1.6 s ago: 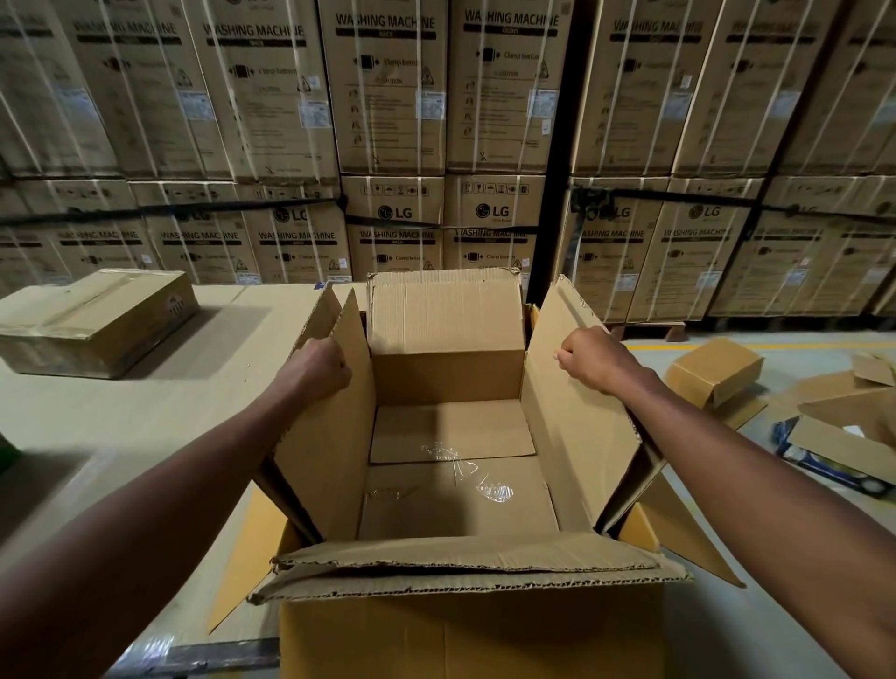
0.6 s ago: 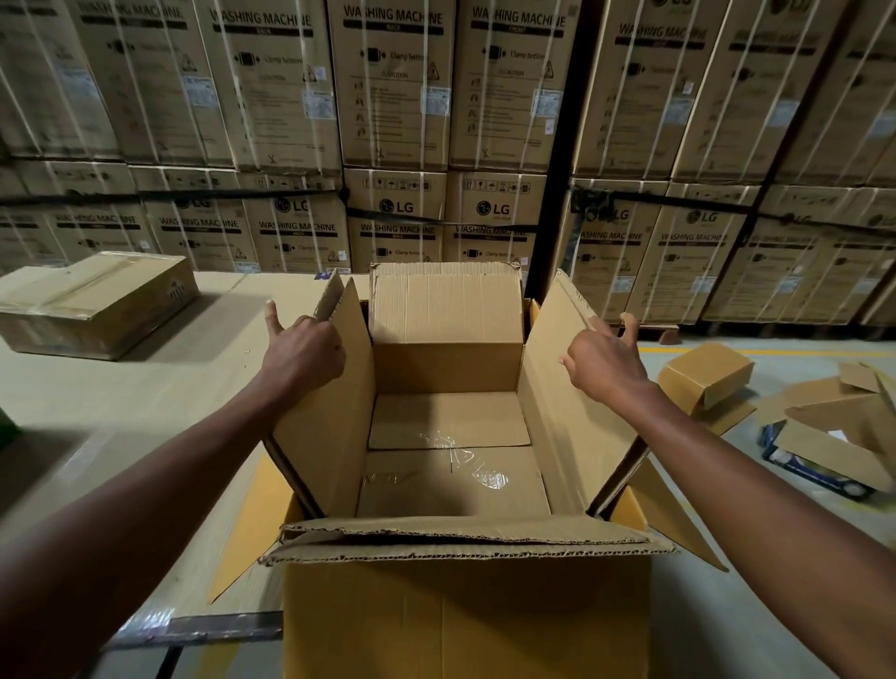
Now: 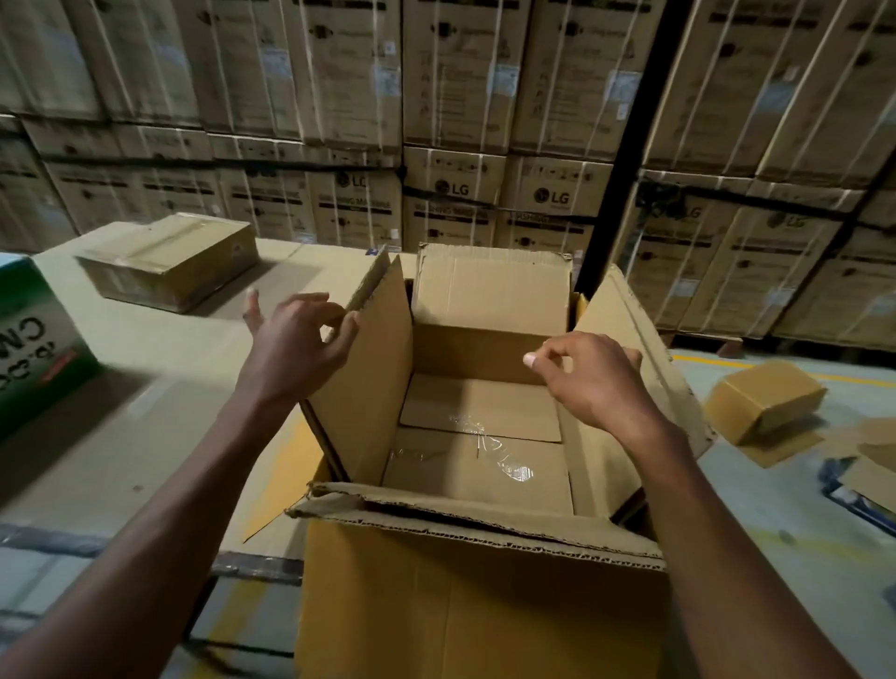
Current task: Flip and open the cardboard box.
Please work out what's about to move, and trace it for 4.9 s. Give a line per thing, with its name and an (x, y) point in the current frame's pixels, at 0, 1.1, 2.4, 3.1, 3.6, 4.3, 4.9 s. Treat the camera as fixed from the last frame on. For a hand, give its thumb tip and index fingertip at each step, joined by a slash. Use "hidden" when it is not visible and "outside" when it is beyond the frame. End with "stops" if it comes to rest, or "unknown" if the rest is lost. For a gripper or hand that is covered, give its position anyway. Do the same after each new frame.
small brown taped cardboard box: (171, 260) (171, 260) (171, 260) (171, 263) (189, 308) (206, 385) (181, 387)
left hand: (351, 315)/(344, 336) (51, 500)/(70, 506) (109, 346)/(112, 339) (122, 354)/(126, 347) (117, 360)/(126, 353) (76, 454)/(81, 420) (29, 438)/(19, 412)
right hand: (530, 346)/(532, 363) (95, 493)/(99, 494) (147, 300)/(163, 291) (177, 284)/(176, 267) (217, 335)/(212, 312) (218, 457)/(261, 423) (164, 452)/(214, 442)

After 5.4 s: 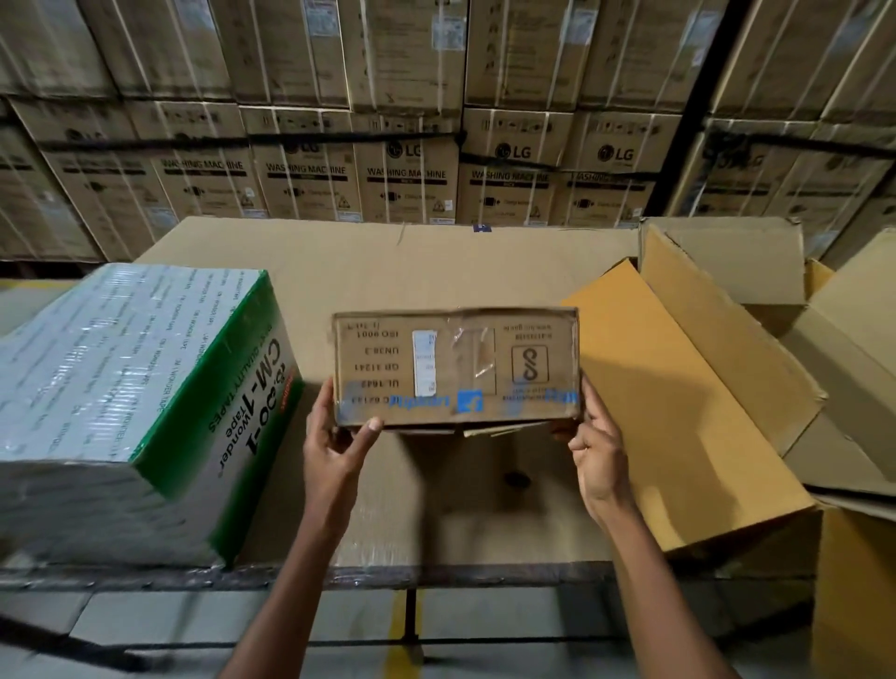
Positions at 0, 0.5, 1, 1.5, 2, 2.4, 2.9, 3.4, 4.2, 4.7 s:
small brown taped cardboard box: (456, 371) (466, 343) (459, 338) (464, 374) (460, 434) (459, 431) (479, 435) (505, 438) (460, 440) (458, 434)
left hand: (380, 423)/(337, 376) (386, 374)/(339, 329) (411, 401)/(369, 358) (411, 383)/(367, 346) (410, 423)/(383, 399) (445, 444)/(448, 434) (582, 434)/(584, 416) (587, 491)/(590, 475) (411, 414)/(406, 405) (367, 460)/(356, 433)
right hand: (571, 442)/(574, 377) (530, 380)/(583, 333) (507, 401)/(543, 362) (519, 366)/(561, 346) (508, 422)/(535, 401) (447, 454)/(480, 402) (594, 402)/(586, 368) (596, 446)/(596, 435) (418, 388)/(385, 400) (367, 461)/(360, 455)

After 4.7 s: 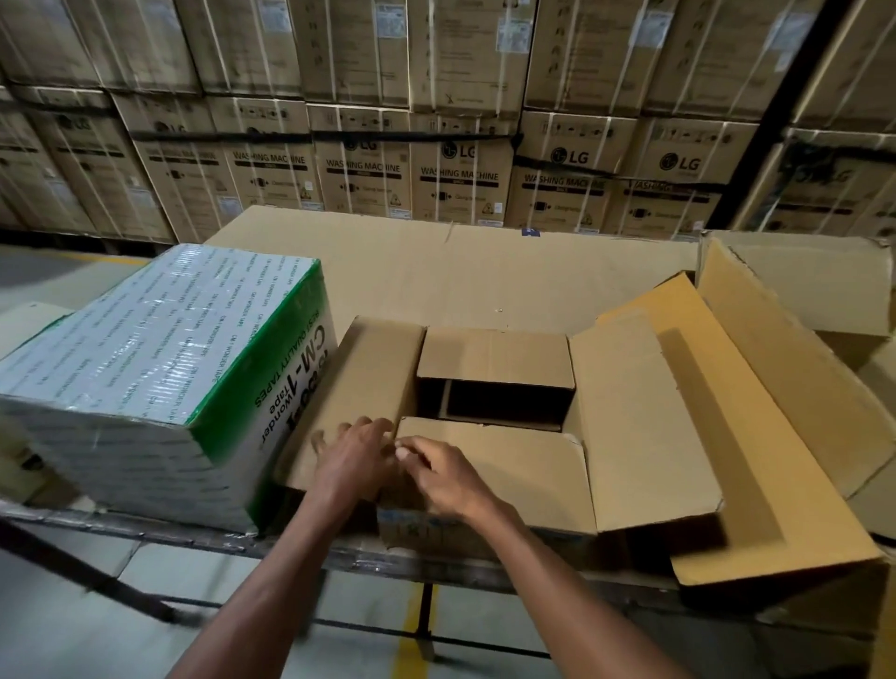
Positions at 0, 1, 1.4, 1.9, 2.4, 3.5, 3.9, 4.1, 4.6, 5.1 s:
small brown taped cardboard box: (490, 434) (491, 450) (485, 458) (483, 453) (488, 453) (488, 431) (484, 440) stops
left hand: (398, 449)/(390, 423) (452, 490)/(464, 469) (452, 552)/(460, 510) (474, 504)/(480, 490) (471, 396)/(462, 362) (452, 357)/(443, 337) (379, 387)/(374, 377) (365, 396)/(364, 397) (404, 366)/(405, 360) (412, 369)/(402, 388)
right hand: (399, 451)/(392, 444) (533, 494)/(519, 464) (508, 561)/(498, 520) (484, 540)/(479, 497) (497, 407)/(506, 366) (518, 368)/(526, 336) (586, 419)/(595, 383) (623, 423)/(630, 392) (596, 386)/(591, 367) (585, 376)/(608, 400)

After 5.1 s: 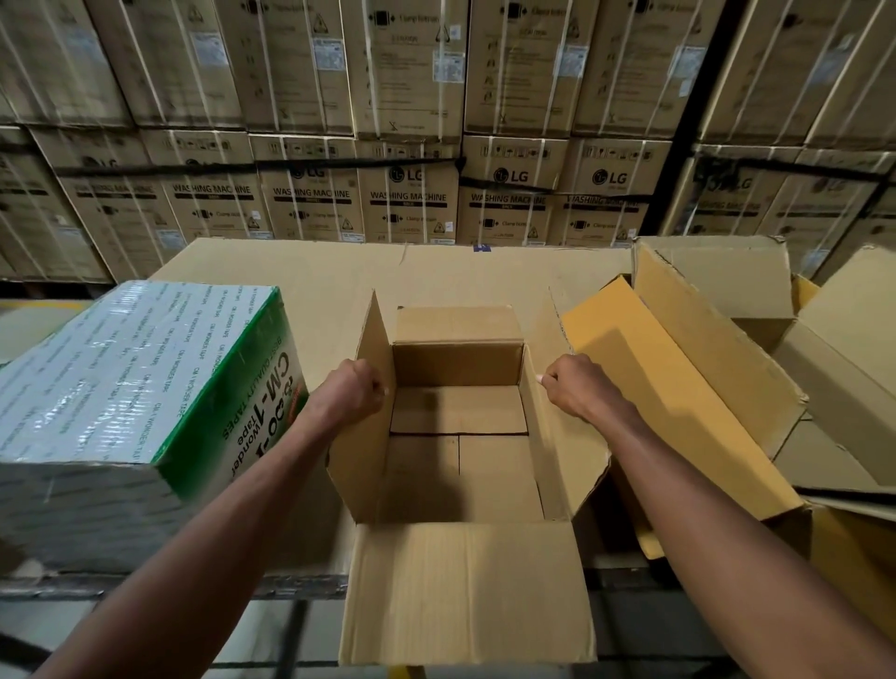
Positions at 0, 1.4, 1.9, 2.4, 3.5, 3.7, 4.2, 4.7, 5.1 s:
small brown taped cardboard box: (461, 445) (612, 247) hidden hidden (883, 375) (857, 390) (839, 402) (829, 404) (850, 406)
left hand: (381, 386)/(373, 405) (438, 56)/(427, 40) unknown
right hand: (544, 376)/(566, 396) (859, 48)/(848, 70) unknown

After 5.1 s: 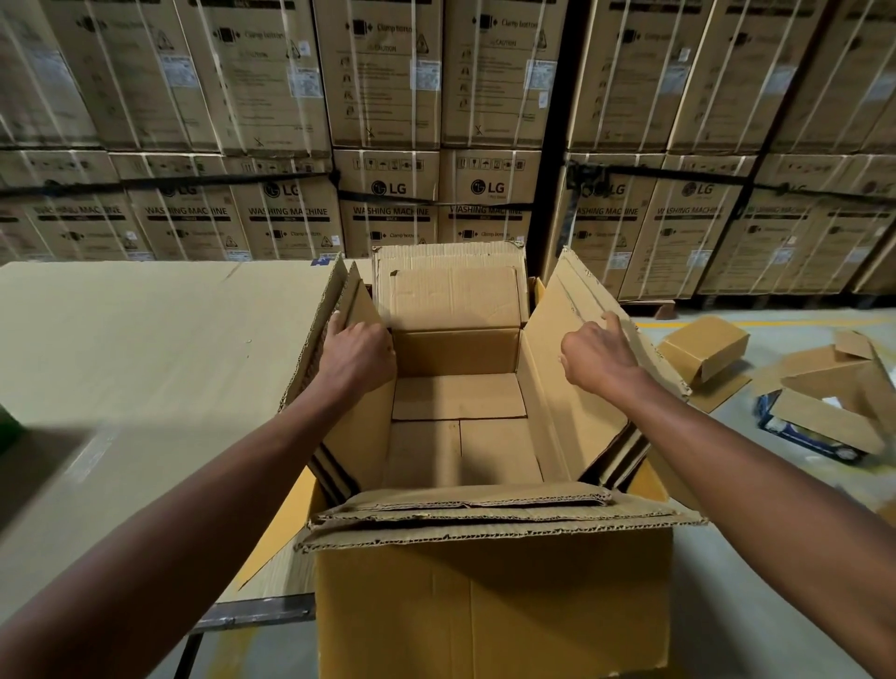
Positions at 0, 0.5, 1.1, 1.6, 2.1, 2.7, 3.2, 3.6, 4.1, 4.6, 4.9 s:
green and white CM-1 tape box: (7, 427) (7, 427) (7, 427) (7, 427) (7, 427) outside outside outside outside outside outside
left hand: (381, 348)/(379, 365) (401, 352)/(400, 353) (96, 460)/(121, 457) outside outside outside outside outside outside outside outside
right hand: (574, 355)/(577, 362) (514, 337)/(518, 337) (174, 410)/(175, 420) outside outside outside outside outside (26, 492)/(57, 489) outside (25, 457)/(50, 437)

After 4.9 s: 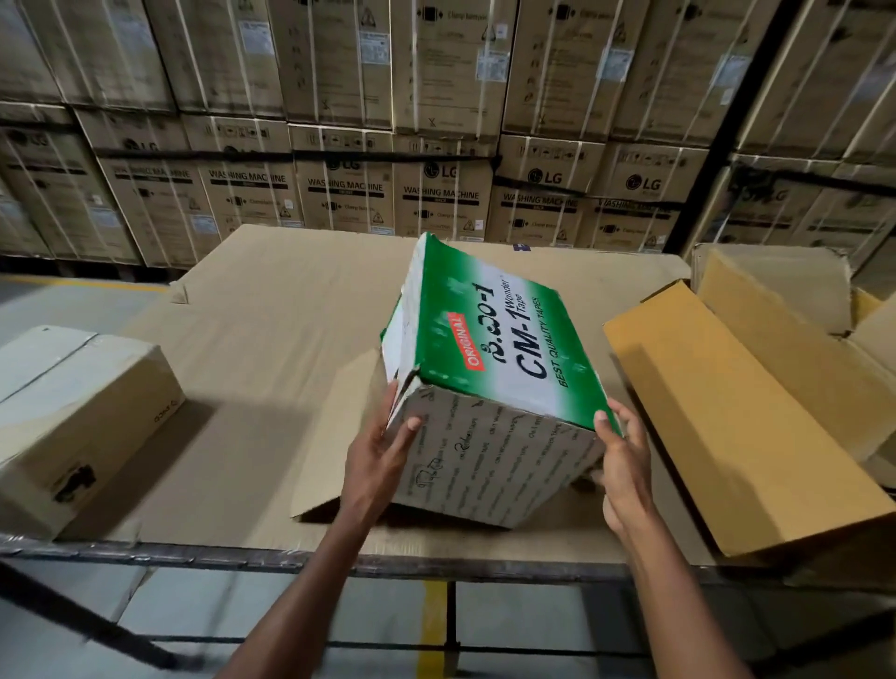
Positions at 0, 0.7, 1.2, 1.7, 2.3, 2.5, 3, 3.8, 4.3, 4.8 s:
green and white CM-1 tape box: (490, 385) (532, 404) (545, 411) (539, 408) (539, 408) (532, 407) (526, 408) (515, 408) (528, 417) (528, 418)
left hand: (420, 414)/(402, 384) (575, 437)/(560, 381) (527, 388)/(517, 377) (464, 396)/(467, 373) (455, 392)/(460, 365) (449, 394)/(454, 366) (446, 393)/(455, 370) (518, 376)/(496, 375) (506, 291)/(485, 308) (517, 455)/(511, 408)
right hand: (598, 415)/(604, 399) (652, 433)/(611, 451) (624, 369)/(637, 346) (596, 397)/(564, 384) (743, 373)/(756, 366) (704, 404)/(704, 414) (667, 396)/(623, 401) (567, 369)/(574, 381) (647, 288)/(630, 313) (600, 442)/(579, 403)

